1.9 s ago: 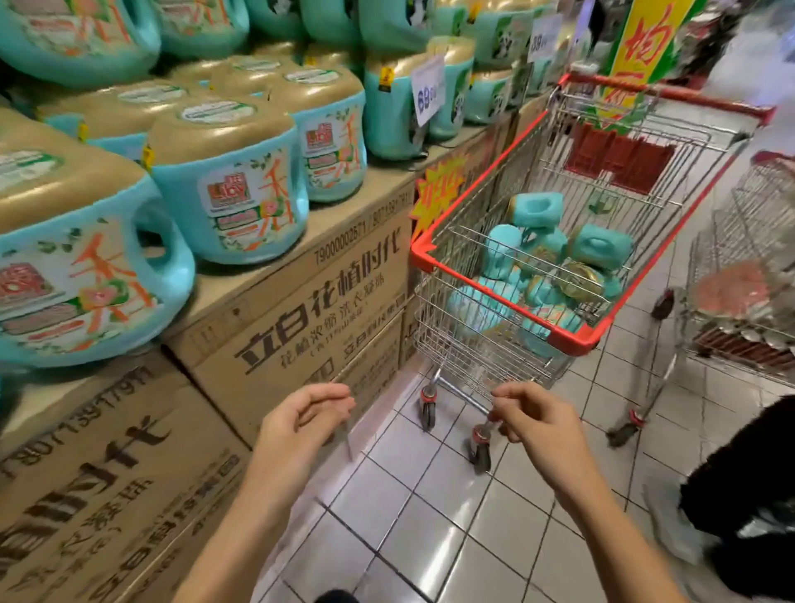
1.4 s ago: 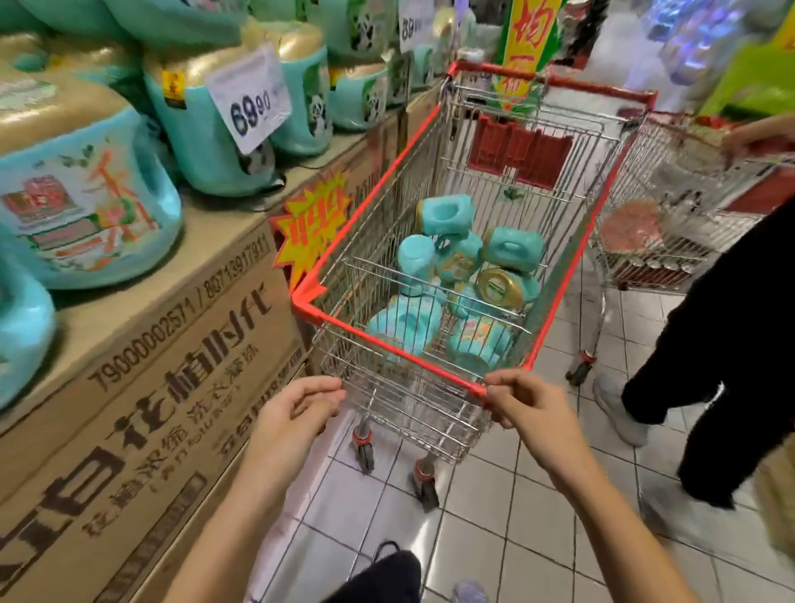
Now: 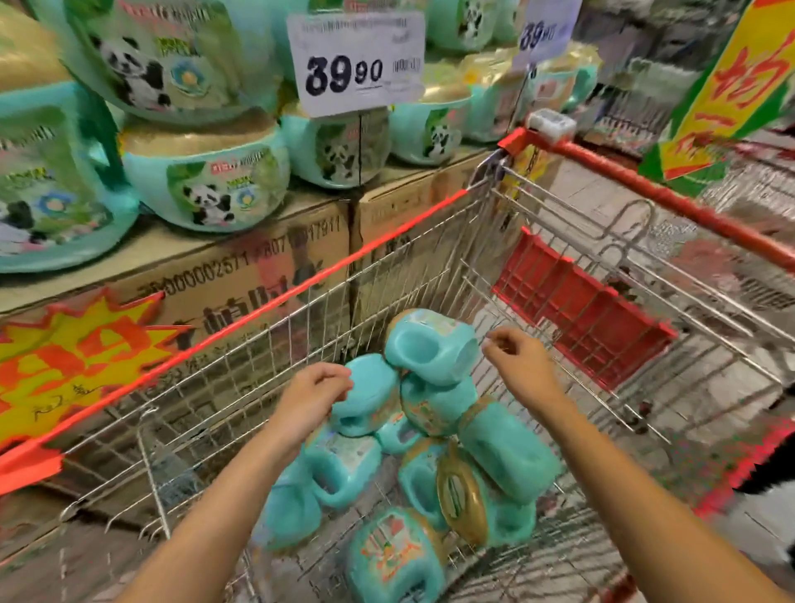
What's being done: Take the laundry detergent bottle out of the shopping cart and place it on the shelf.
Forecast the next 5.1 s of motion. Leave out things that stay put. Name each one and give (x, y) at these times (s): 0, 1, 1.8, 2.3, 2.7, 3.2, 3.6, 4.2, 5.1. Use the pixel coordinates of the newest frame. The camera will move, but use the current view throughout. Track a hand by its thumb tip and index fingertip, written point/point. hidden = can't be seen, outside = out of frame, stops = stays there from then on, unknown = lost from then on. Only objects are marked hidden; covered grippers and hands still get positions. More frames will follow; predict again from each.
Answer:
teal detergent bottle with gold lid: (431, 344) (426, 343) (427, 379) (381, 415) (391, 440) (412, 424) (325, 512) hidden hidden
left hand: (353, 379)/(357, 374) (417, 369)/(391, 352) (397, 428)/(394, 402) (372, 455)/(327, 402) (392, 509)/(381, 423) (332, 479)/(283, 395) outside/(199, 479) unknown
right hand: (484, 343)/(483, 335) (452, 343)/(461, 336) (455, 328)/(440, 312) (401, 432)/(393, 330) (439, 434)/(394, 354) (463, 395)/(428, 330) (373, 408)/(348, 405) unknown

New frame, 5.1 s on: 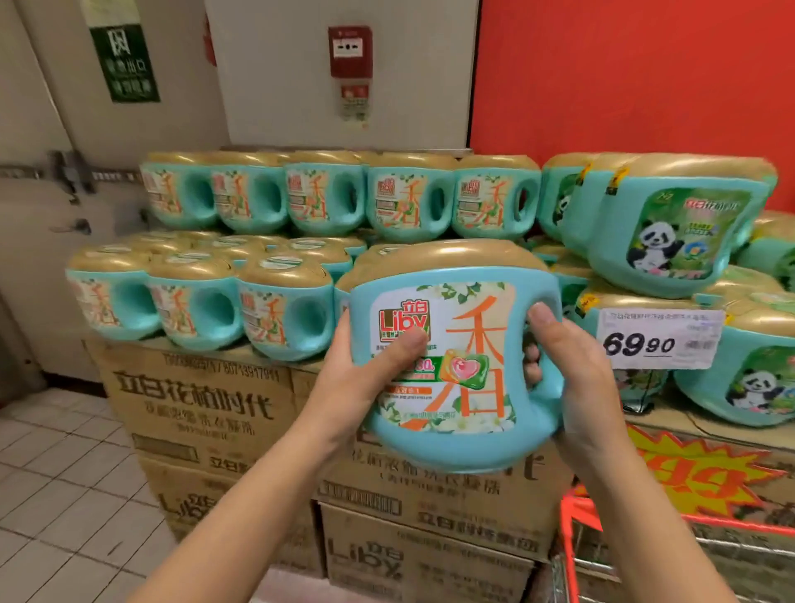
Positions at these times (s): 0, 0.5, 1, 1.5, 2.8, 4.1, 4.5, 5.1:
teal detergent bottle with gold lid: (452, 356) (460, 204) (485, 207) (491, 211) (501, 212) stops
left hand: (425, 346)/(402, 305) (438, 186)/(419, 163) (464, 203)/(447, 174) (469, 208)/(443, 188) (452, 191)/(444, 186) outside outside outside
right hand: (527, 316)/(512, 336) (480, 202)/(492, 182) (495, 214)/(533, 184) (502, 212)/(550, 192) (525, 218)/(546, 212) unknown

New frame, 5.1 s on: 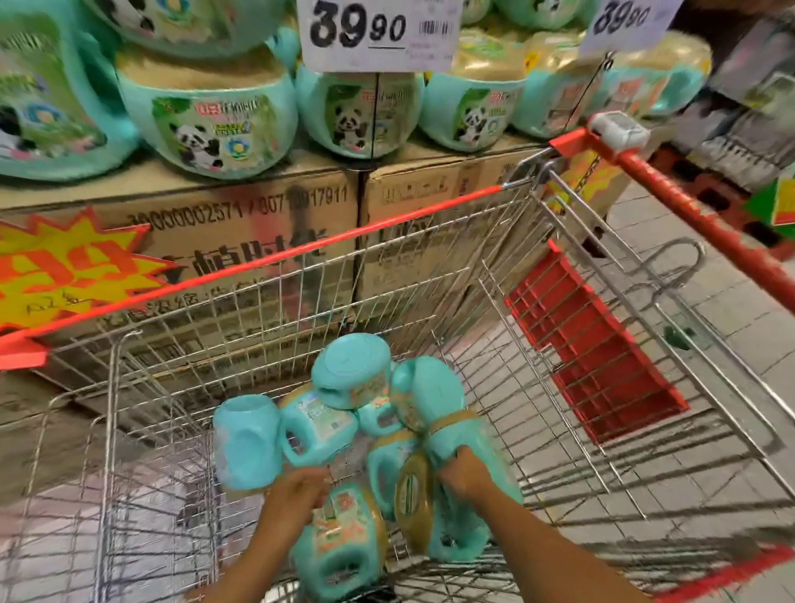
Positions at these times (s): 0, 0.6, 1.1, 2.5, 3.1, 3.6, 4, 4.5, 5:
teal detergent bottle with gold lid: (475, 454) (442, 467) (362, 466) outside hidden hidden hidden hidden outside
left hand: (329, 480)/(334, 483) (311, 487)/(320, 486) (277, 457)/(303, 468) unknown
right hand: (442, 467)/(453, 458) (428, 441)/(443, 443) (388, 422)/(407, 447) unknown

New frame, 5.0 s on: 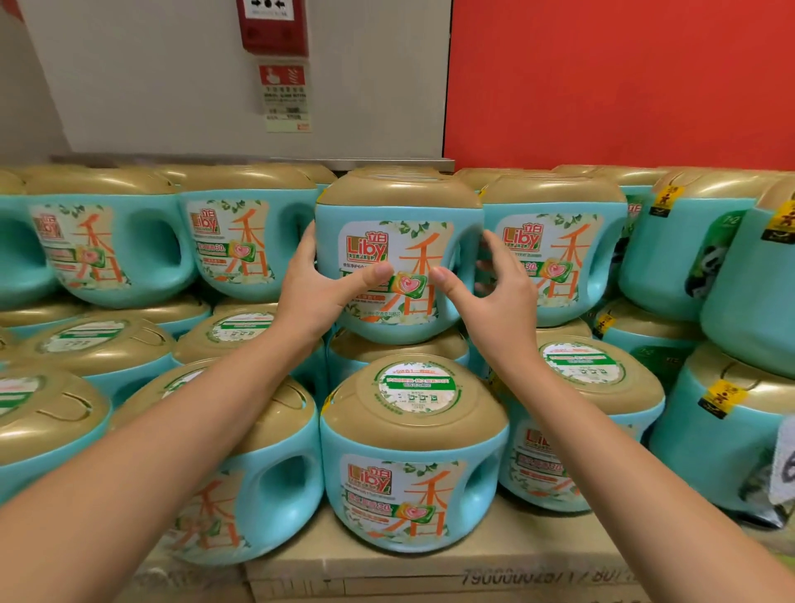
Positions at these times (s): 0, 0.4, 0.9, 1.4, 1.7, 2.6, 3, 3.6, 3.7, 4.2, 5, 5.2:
left hand: (394, 263)/(346, 221) (388, 266)/(341, 224) (397, 267)/(323, 236) (525, 523)/(542, 501) outside outside outside outside outside outside outside outside
right hand: (431, 268)/(475, 233) (430, 269)/(483, 234) (437, 269)/(482, 231) (759, 562)/(761, 552) outside unknown

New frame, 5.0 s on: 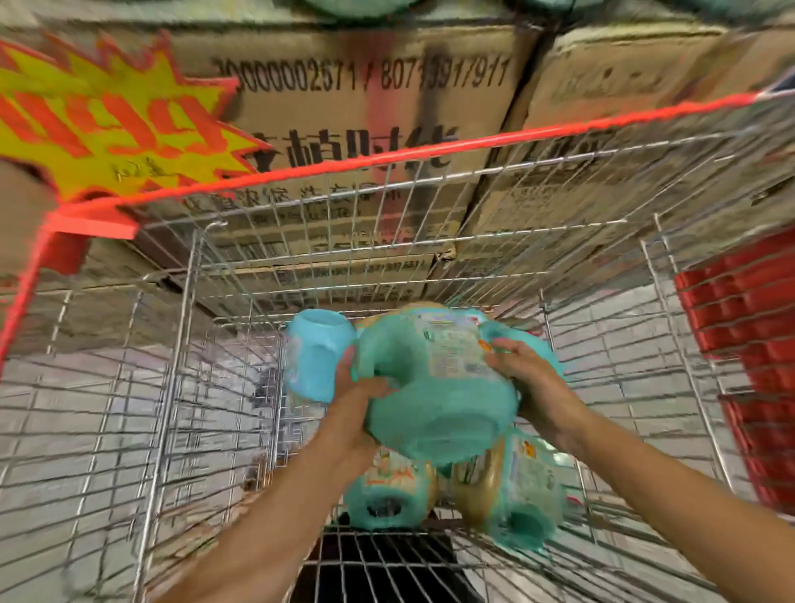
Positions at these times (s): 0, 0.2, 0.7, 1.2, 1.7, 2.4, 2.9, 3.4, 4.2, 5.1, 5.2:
teal detergent bottle with gold lid: (432, 383) (423, 371) (400, 359) (397, 381) (431, 412) (404, 439) (143, 570) outside hidden hidden hidden
left hand: (389, 393)/(370, 341) (369, 410)/(351, 318) (318, 422)/(334, 292) (337, 453)/(337, 312) (369, 482)/(360, 293) (277, 384)/(282, 292) outside/(63, 457) unknown
right hand: (482, 361)/(482, 342) (482, 360)/(486, 318) (452, 400)/(515, 271) (373, 495)/(502, 306) (468, 492)/(487, 319) (456, 509)/(460, 362) (189, 519)/(178, 494) outside unknown

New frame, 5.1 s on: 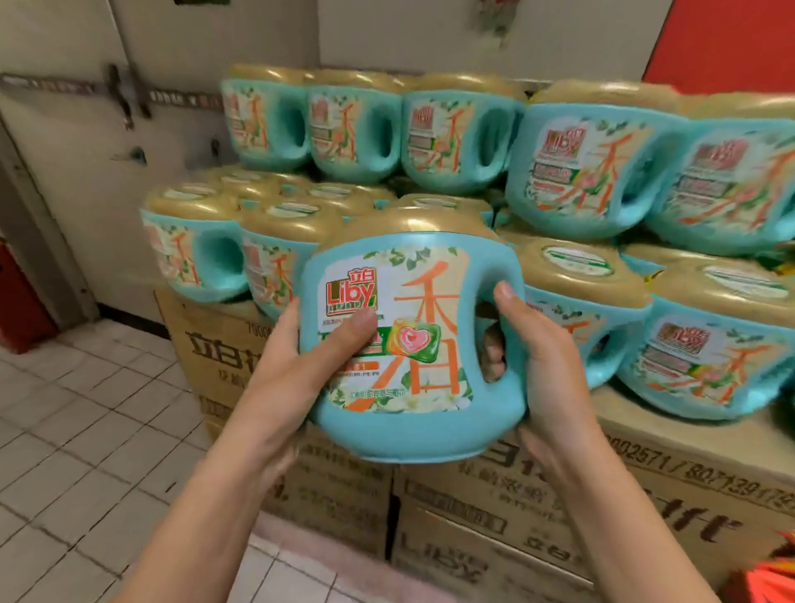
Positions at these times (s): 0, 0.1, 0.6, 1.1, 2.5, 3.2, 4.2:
teal detergent bottle with gold lid: (412, 336) (403, 291) (414, 105) (423, 138) (436, 139) (436, 139) hidden
left hand: (376, 330)/(360, 297) (363, 275)/(353, 247) (386, 105)/(386, 93) (407, 146)/(396, 107) (406, 146)/(387, 116) (459, 433)/(473, 417) outside
right hand: (494, 288)/(502, 341) (484, 242)/(483, 295) (438, 71)/(459, 89) (461, 141)/(501, 126) (565, 183)/(644, 139) outside/(654, 587) unknown

